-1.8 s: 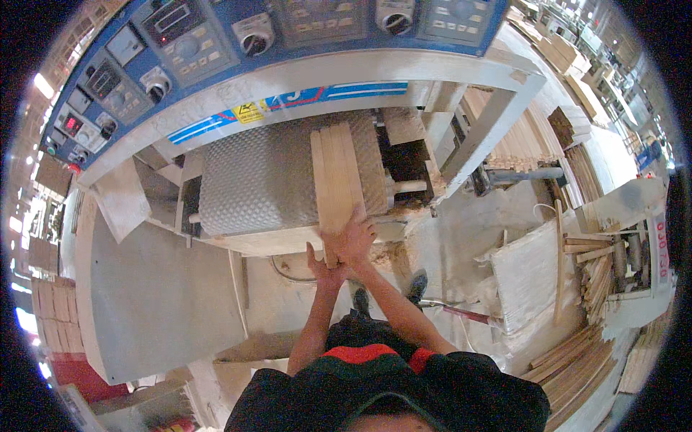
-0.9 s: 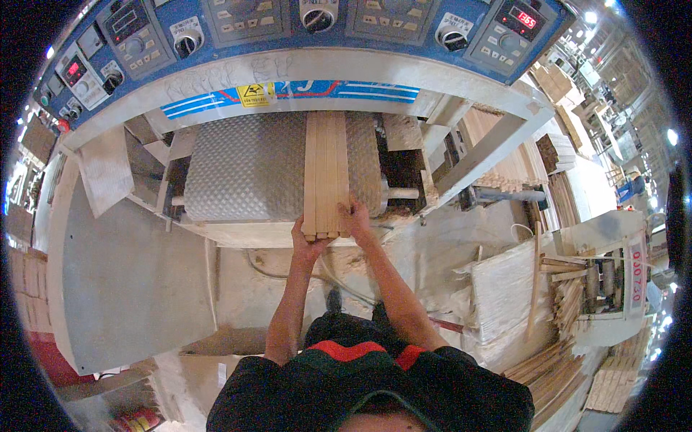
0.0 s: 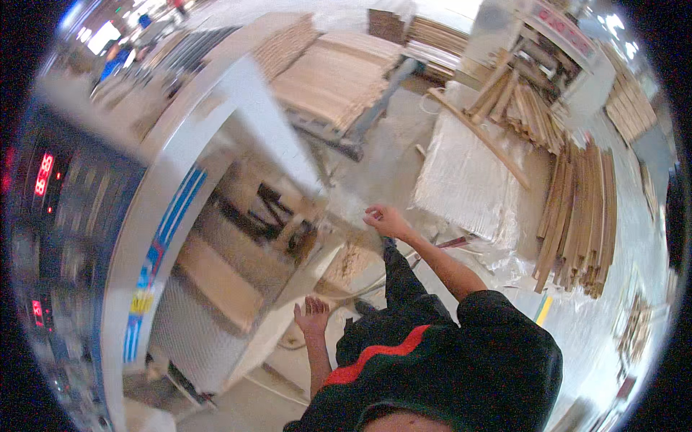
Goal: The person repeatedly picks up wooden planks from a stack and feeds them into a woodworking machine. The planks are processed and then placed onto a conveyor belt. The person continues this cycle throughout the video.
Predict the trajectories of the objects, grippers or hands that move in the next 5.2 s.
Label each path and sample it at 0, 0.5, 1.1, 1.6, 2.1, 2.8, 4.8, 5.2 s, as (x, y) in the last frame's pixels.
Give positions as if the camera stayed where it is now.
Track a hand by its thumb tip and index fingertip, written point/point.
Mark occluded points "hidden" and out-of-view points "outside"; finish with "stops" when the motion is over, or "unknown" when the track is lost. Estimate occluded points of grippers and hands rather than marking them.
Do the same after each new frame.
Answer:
bundle of light wooden planks: hidden (363, 50) (363, 45) (368, 56) (387, 106) (367, 117) (388, 145) (375, 256)
left hand: (294, 304)/(307, 298) (315, 277)/(323, 280) (326, 268)/(329, 273) (341, 270)/(344, 275) (363, 169)/(377, 166) (345, 127)/(369, 123) (360, 160)/(377, 153) (339, 272)/(357, 253)
right hand: (365, 219)/(369, 211) (379, 86)/(393, 76) (379, 67)/(397, 56) (378, 94)/(394, 77) (396, 161)/(418, 142) (400, 161)/(409, 140) (441, 209)/(440, 199) (438, 320)/(438, 309)

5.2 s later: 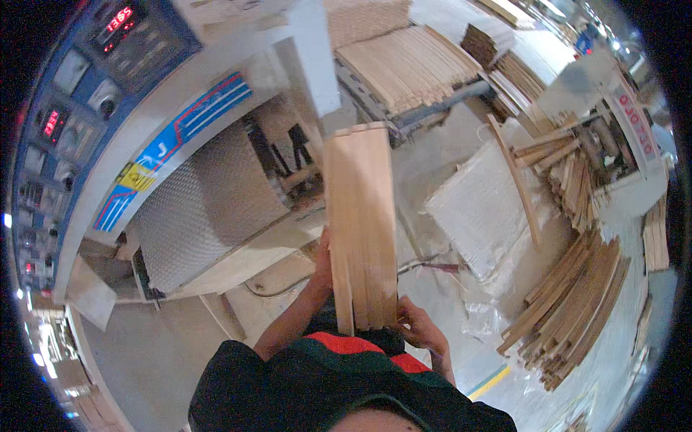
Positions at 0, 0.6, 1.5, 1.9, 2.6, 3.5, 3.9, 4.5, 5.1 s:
bundle of light wooden planks: (361, 227) (259, 242) (254, 222) (250, 211) (243, 215) (239, 193) (232, 191) (229, 180) (204, 185)
left hand: (324, 228)/(348, 220) (231, 244)/(242, 233) (224, 222)/(239, 211) (247, 251)/(255, 248) (254, 258)/(251, 253) (242, 232)/(248, 228) (236, 236)/(241, 232) (234, 227)/(241, 222) (329, 240)/(332, 244)
right hand: (393, 322)/(398, 312) (300, 291)/(306, 279) (279, 263)/(274, 258) (285, 262)/(278, 251) (270, 247)/(269, 249) (258, 235)/(259, 232) (251, 229)/(252, 229) (251, 224)/(253, 226) (408, 148)/(409, 155)

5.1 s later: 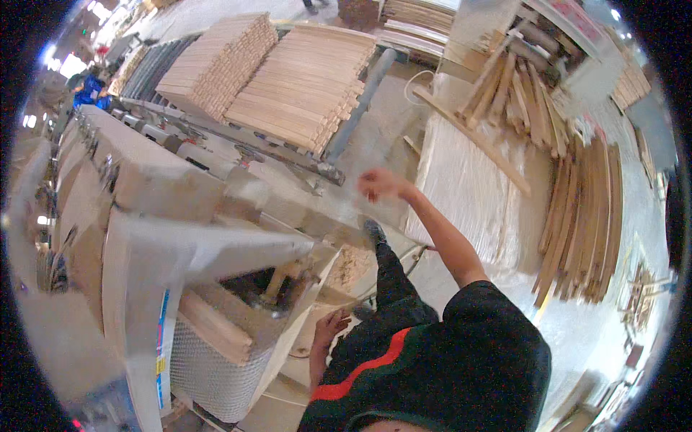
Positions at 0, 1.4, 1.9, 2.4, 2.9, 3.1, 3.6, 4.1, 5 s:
bundle of light wooden planks: (276, 119) (289, 92) (289, 91) (299, 81) (315, 76) (317, 72) (387, 185) (275, 373) (219, 348)
left hand: (338, 312)/(342, 309) (333, 134)/(293, 122) (330, 129)/(295, 124) (358, 127)/(332, 115) (329, 128)/(324, 129) (317, 149)/(323, 145) (346, 189)/(378, 178) (258, 356)/(265, 323) (260, 359)/(265, 337)
right hand: (363, 187)/(367, 192) (351, 93)/(355, 80) (343, 118)/(352, 111) (356, 117)/(367, 112) (343, 123)/(354, 98) (336, 131)/(352, 97) (422, 274)/(436, 231) (355, 367)/(338, 339) (255, 366)/(250, 335)

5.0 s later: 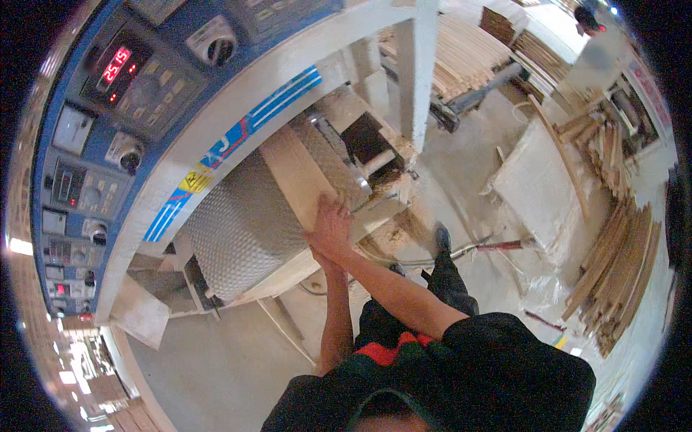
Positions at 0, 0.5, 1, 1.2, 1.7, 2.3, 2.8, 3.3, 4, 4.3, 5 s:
bundle of light wooden planks: (299, 178) (311, 173) (306, 165) (305, 150) (305, 150) (305, 150) (305, 150) (305, 150) hidden hidden hidden
bundle of light wooden planks: hidden hidden hidden hidden (442, 53) (437, 56) (440, 56) (448, 64) (442, 68) (438, 70) (438, 63)
left hand: (307, 239)/(326, 219) (305, 226)/(326, 207) (295, 234)/(307, 224) (306, 246)/(318, 240) (416, 197)/(421, 201) (406, 210)/(406, 214) (420, 204)/(419, 207) (435, 172)/(437, 180) (438, 178)/(439, 184) (435, 184)/(437, 191) (437, 185)/(438, 190)
right hand: (307, 233)/(327, 194) (392, 216)/(400, 194) (457, 152)/(460, 144) (464, 128)/(468, 122) (456, 87)/(473, 73) (446, 89)/(468, 71) (447, 87)/(463, 71) (467, 95)/(480, 98) (469, 97)/(462, 98) (469, 98)/(460, 100) (447, 97)/(468, 79)

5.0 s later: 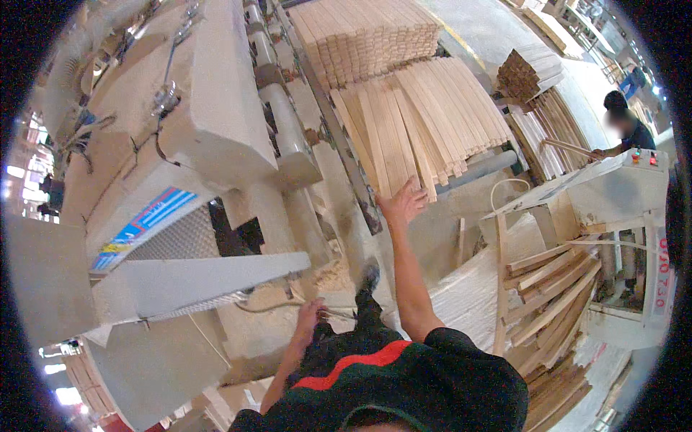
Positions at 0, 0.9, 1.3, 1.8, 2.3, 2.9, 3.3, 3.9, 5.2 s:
bundle of light wooden planks: (387, 146) (376, 249) (301, 356) (199, 289) (189, 268) (188, 256) (181, 237) stops
bundle of light wooden planks: hidden hidden hidden hidden hidden hidden (376, 175) (414, 138) (427, 203)
left hand: (321, 300)/(325, 300) (353, 228)/(382, 232) (299, 335)/(329, 336) (205, 322)/(221, 310) (198, 310)/(207, 295) (190, 296)/(202, 282) (236, 309)/(248, 312) (280, 299)/(288, 300) (354, 245)/(374, 252)
right hand: (380, 196)/(419, 177) (356, 309)/(395, 288) (328, 399)/(354, 384) (208, 331)/(220, 311) (192, 306)/(201, 286) (198, 295)/(203, 278) (315, 302)/(321, 296) (427, 183)/(436, 184) (390, 262)/(432, 247)

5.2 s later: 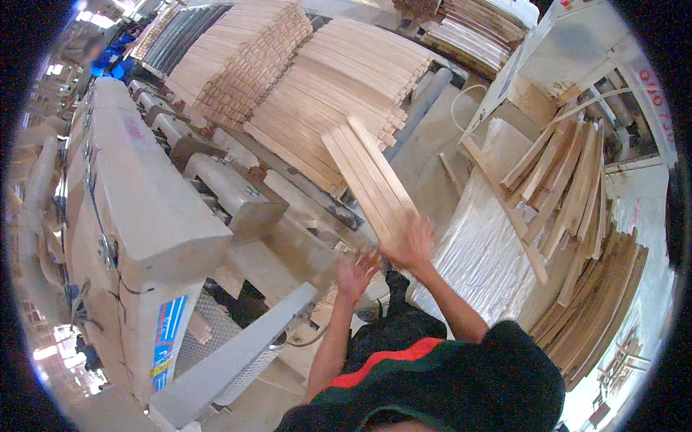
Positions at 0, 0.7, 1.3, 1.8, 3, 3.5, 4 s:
bundle of light wooden planks: (371, 184) (314, 395) (247, 378) (243, 363) (226, 346) stops
bundle of light wooden planks: hidden hidden hidden hidden hidden (352, 80) (359, 65)
left hand: (341, 252)/(365, 245) (274, 380)/(294, 365) (269, 397)/(275, 379) (259, 385)/(258, 373) (283, 366)/(299, 356) (331, 337)/(332, 332) (333, 334)/(333, 332)
right hand: (381, 249)/(413, 211) (390, 391)/(387, 374) (280, 398)/(276, 378) (280, 378)/(271, 367) (306, 362)/(304, 352) (381, 162)/(403, 132) (375, 104)/(405, 75)

